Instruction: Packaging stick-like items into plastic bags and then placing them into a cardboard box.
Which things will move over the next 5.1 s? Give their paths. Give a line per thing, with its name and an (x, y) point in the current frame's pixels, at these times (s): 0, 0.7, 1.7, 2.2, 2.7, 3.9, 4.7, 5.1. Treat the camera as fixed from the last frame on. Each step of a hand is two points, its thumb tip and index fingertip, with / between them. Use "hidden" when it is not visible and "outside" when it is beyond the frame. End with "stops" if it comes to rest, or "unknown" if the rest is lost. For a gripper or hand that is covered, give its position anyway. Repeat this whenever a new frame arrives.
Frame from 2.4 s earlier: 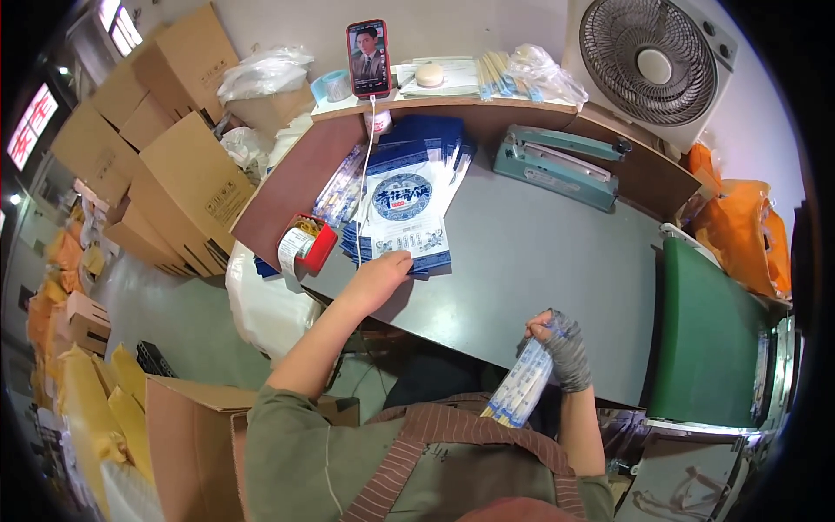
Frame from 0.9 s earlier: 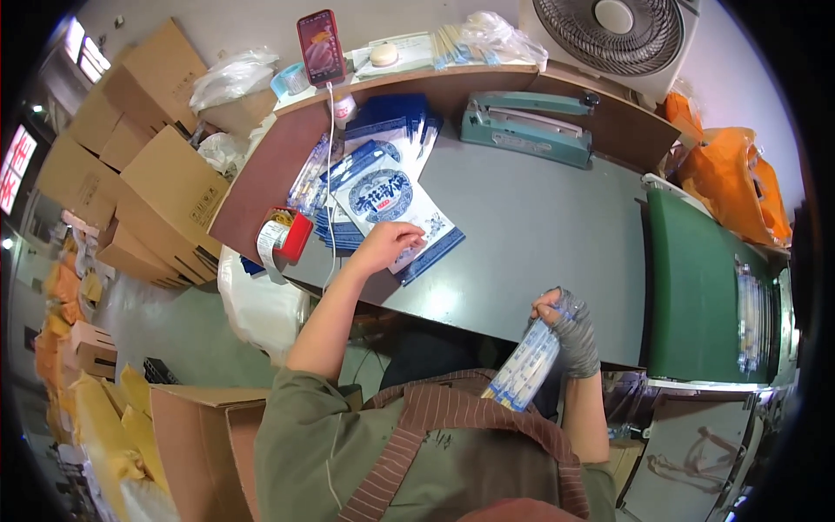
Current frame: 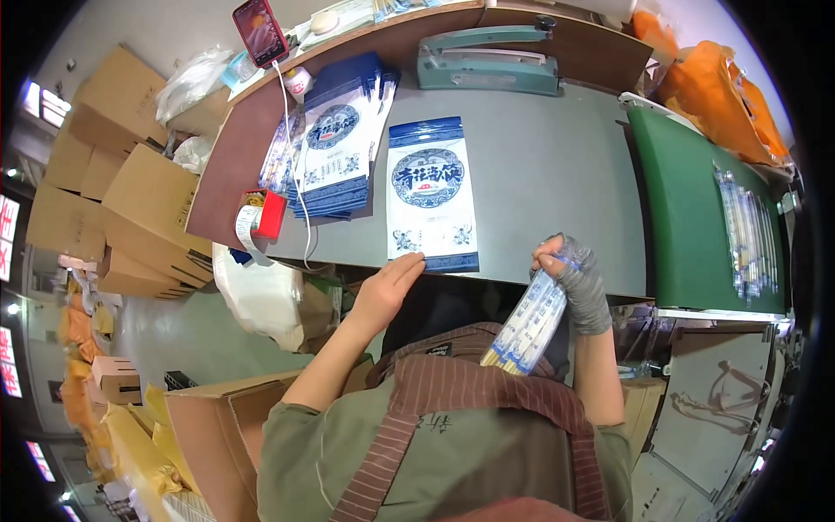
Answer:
blue and white printed plastic bag: (431, 193) (431, 188) (442, 190) (444, 198) (446, 164) (465, 165) (433, 156) (433, 156)
bundle of wrapped chopsticks: (528, 320) (524, 328) (481, 300) (482, 309) (464, 246) hidden hidden hidden
bundle of wrapped chopsticks: (746, 235) (746, 235) (746, 235) (746, 235) (746, 235) (629, 198) (606, 218) (604, 157)
left hand: (414, 278)/(421, 262) (444, 247)/(443, 248) (461, 253)/(468, 242) (481, 289)/(492, 277) (435, 250)/(437, 222) (465, 242)/(470, 222) (600, 168)/(582, 172) (623, 154)/(576, 122)
right hand: (543, 259)/(540, 257) (536, 267)/(532, 263) (464, 247)/(464, 241) (479, 305)/(487, 281) (505, 238)/(504, 206) (599, 213)/(623, 189) (626, 195)/(653, 195) (611, 161)/(600, 145)

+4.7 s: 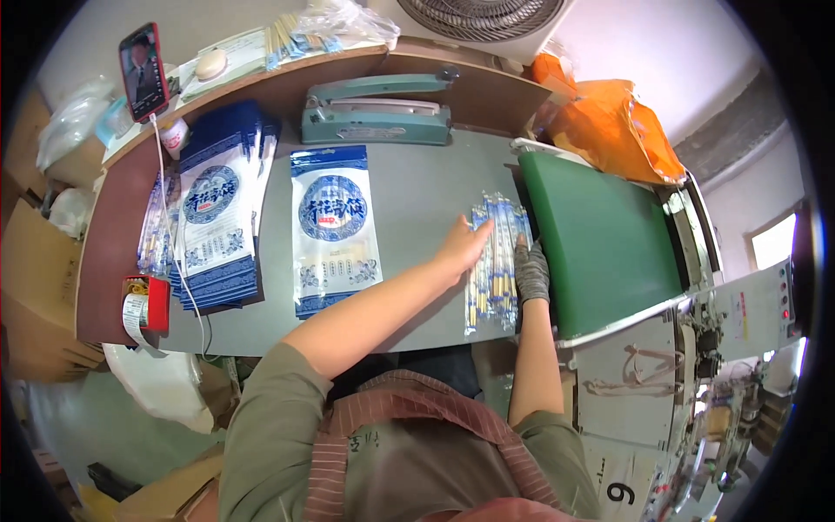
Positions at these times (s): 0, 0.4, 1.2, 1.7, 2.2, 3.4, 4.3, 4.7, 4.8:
blue and white printed plastic bag: (215, 213) (215, 213) (215, 213) (215, 213) (265, 267) (371, 266) (425, 289) (435, 259) (438, 274)
bundle of wrapped chopsticks: (497, 261) (497, 210) (424, 357) (415, 359) (416, 361) (444, 366) (431, 378) (421, 348) (419, 362)
left hand: (491, 218)/(468, 219) (520, 212)/(469, 178) (405, 344)/(402, 333) (230, 313)/(230, 288) (285, 362)/(277, 338) (427, 309)/(421, 308) (417, 378)/(430, 358) (388, 336)/(390, 318) (390, 343)/(391, 326)
right hand: (515, 236)/(541, 229) (501, 209)/(488, 192) (414, 305)/(406, 298) (399, 301)/(393, 306) (403, 302)/(397, 307) (457, 311)/(449, 308) (444, 388)/(447, 364) (443, 335)/(448, 300) (447, 345)/(451, 313)

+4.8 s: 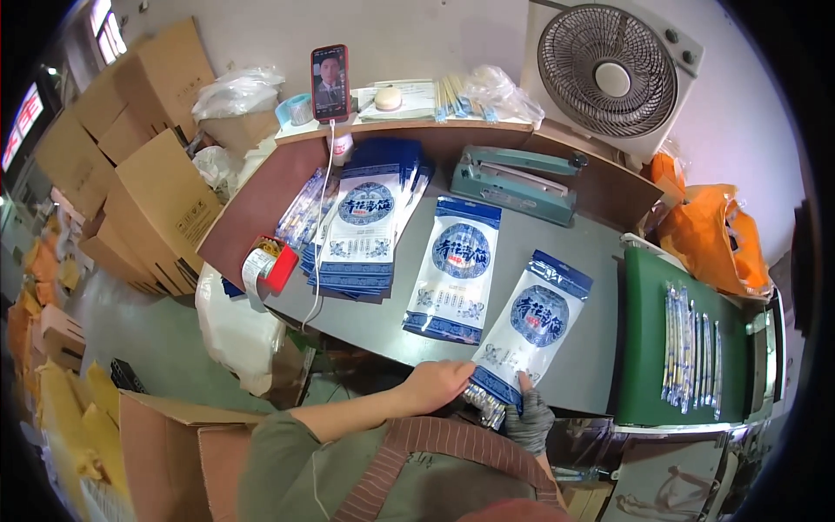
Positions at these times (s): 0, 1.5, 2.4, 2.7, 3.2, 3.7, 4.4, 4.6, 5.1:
blue and white printed plastic bag: (531, 329) (464, 259) (145, 507) (201, 496) hidden hidden hidden hidden hidden
bundle of wrapped chopsticks: (691, 352) (691, 352) (691, 352) (691, 352) (691, 352) (691, 352) (614, 335) (604, 322) (497, 303)
left hand: (469, 375)/(476, 361) (440, 296)/(451, 282) (136, 477)/(144, 457) (221, 491)/(230, 487) (270, 441)/(275, 445) (102, 405)/(88, 372) (606, 331)/(595, 289) (581, 326)/(582, 287) (518, 268)/(494, 262)
right hand: (516, 397)/(530, 368) (522, 302)/(491, 303) (182, 446)/(164, 413) (257, 464)/(244, 463) (266, 474)/(255, 474) (294, 420)/(273, 387) (567, 376)/(598, 349) (530, 370)/(578, 334) (507, 282)/(519, 273)

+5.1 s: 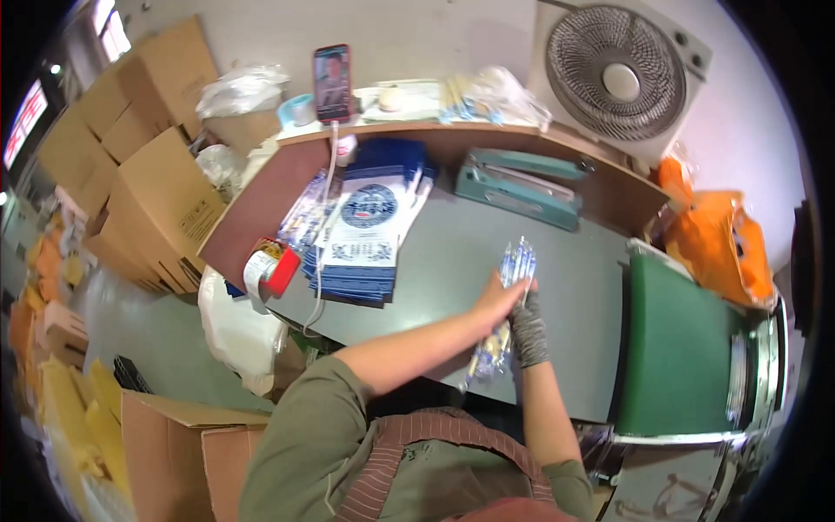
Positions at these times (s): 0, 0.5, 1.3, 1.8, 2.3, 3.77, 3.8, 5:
blue and white printed plastic bag: (364, 222) (364, 222) (366, 222) (397, 255) (424, 289) (493, 293) (501, 294) (501, 354)
bundle of wrapped chopsticks: (502, 313) (554, 251) (466, 393) (468, 394) (487, 403) (479, 409) (479, 413) (465, 433)
left hand: (525, 277)/(501, 269) (551, 308)/(506, 213) (367, 301)/(375, 277) (388, 328)/(391, 306) (404, 360)/(410, 351) (475, 335)/(479, 328) (479, 345)/(485, 338) (445, 404)/(449, 397)
right hand: (513, 290)/(526, 281) (520, 275)/(541, 240) (478, 338)/(476, 341) (481, 340)/(477, 345) (500, 352)/(499, 352) (466, 364)/(482, 344) (467, 372)/(483, 350) (500, 431)/(504, 408)

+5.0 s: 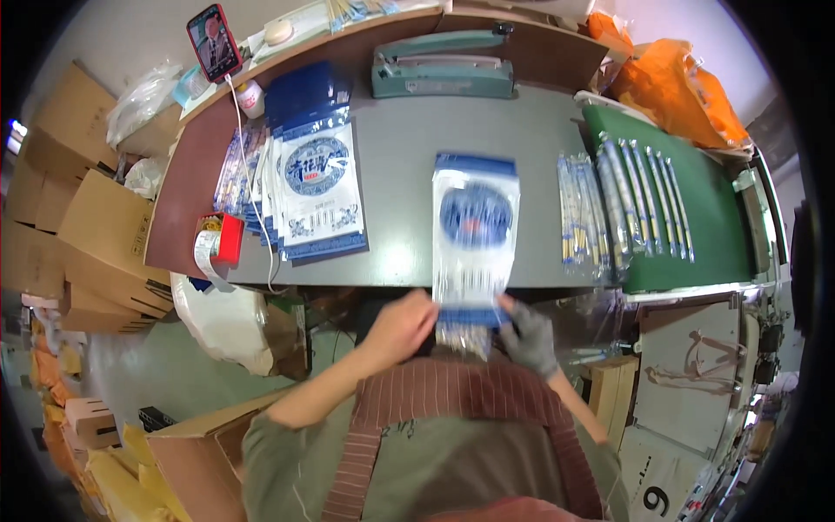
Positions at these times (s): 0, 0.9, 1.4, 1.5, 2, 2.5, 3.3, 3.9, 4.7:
blue and white printed plastic bag: (474, 239) (442, 80) (436, 155) (431, 148) (412, 145) stops
bundle of wrapped chopsticks: (616, 209) (616, 209) (588, 204) (581, 200) (550, 199) (537, 207) (522, 240) (457, 304) (488, 316)
left hand: (434, 311)/(435, 302) (384, 49)/(397, 35) (481, 240)/(481, 204) (499, 231)/(493, 191) (576, 176)/(547, 162) (553, 166)/(517, 160) (539, 280)/(542, 256) (311, 252)/(311, 241) (364, 207)/(361, 212)
right hand: (503, 322)/(498, 296) (528, 54)/(509, 27) (567, 221)/(597, 200) (559, 223)/(589, 198) (564, 201)/(567, 194) (557, 177)/(539, 172) (530, 201)/(558, 143) (463, 239)/(460, 242) (495, 250)/(489, 252)

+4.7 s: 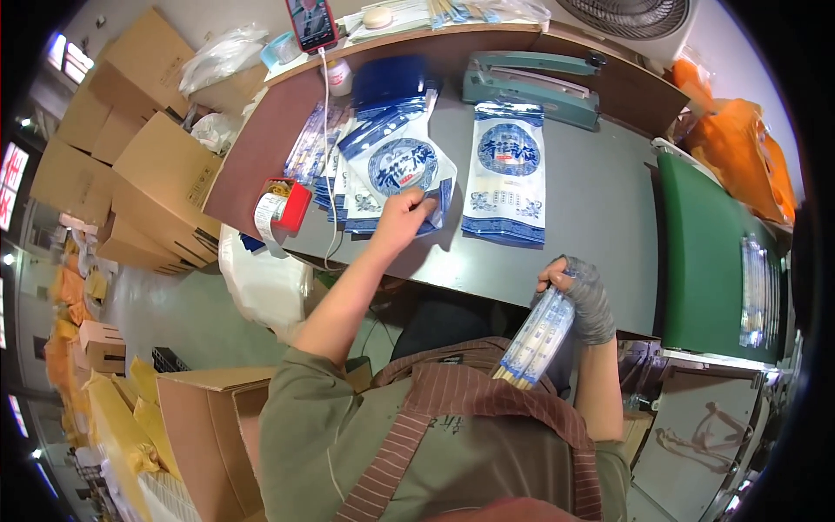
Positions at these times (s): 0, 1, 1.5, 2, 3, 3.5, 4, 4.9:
blue and white printed plastic bag: (402, 170) (508, 243) (492, 252) (581, 198) (511, 158) (518, 237) (227, 383) hidden
bundle of wrapped chopsticks: (538, 337) (518, 351) (485, 348) hidden hidden hidden hidden hidden
left hand: (435, 205)/(432, 209) (509, 340)/(529, 325) (458, 329)/(461, 298) (532, 138)/(549, 129) (493, 225)/(506, 204) (512, 321)/(511, 300) (194, 433)/(191, 395) (227, 441)/(231, 445)
right hand: (555, 274)/(549, 275) (520, 351)/(529, 329) (517, 338)/(519, 313) (668, 171)/(647, 127) (536, 238)/(535, 217) (538, 215)/(500, 222) (180, 361)/(194, 342) (391, 267)/(381, 232)

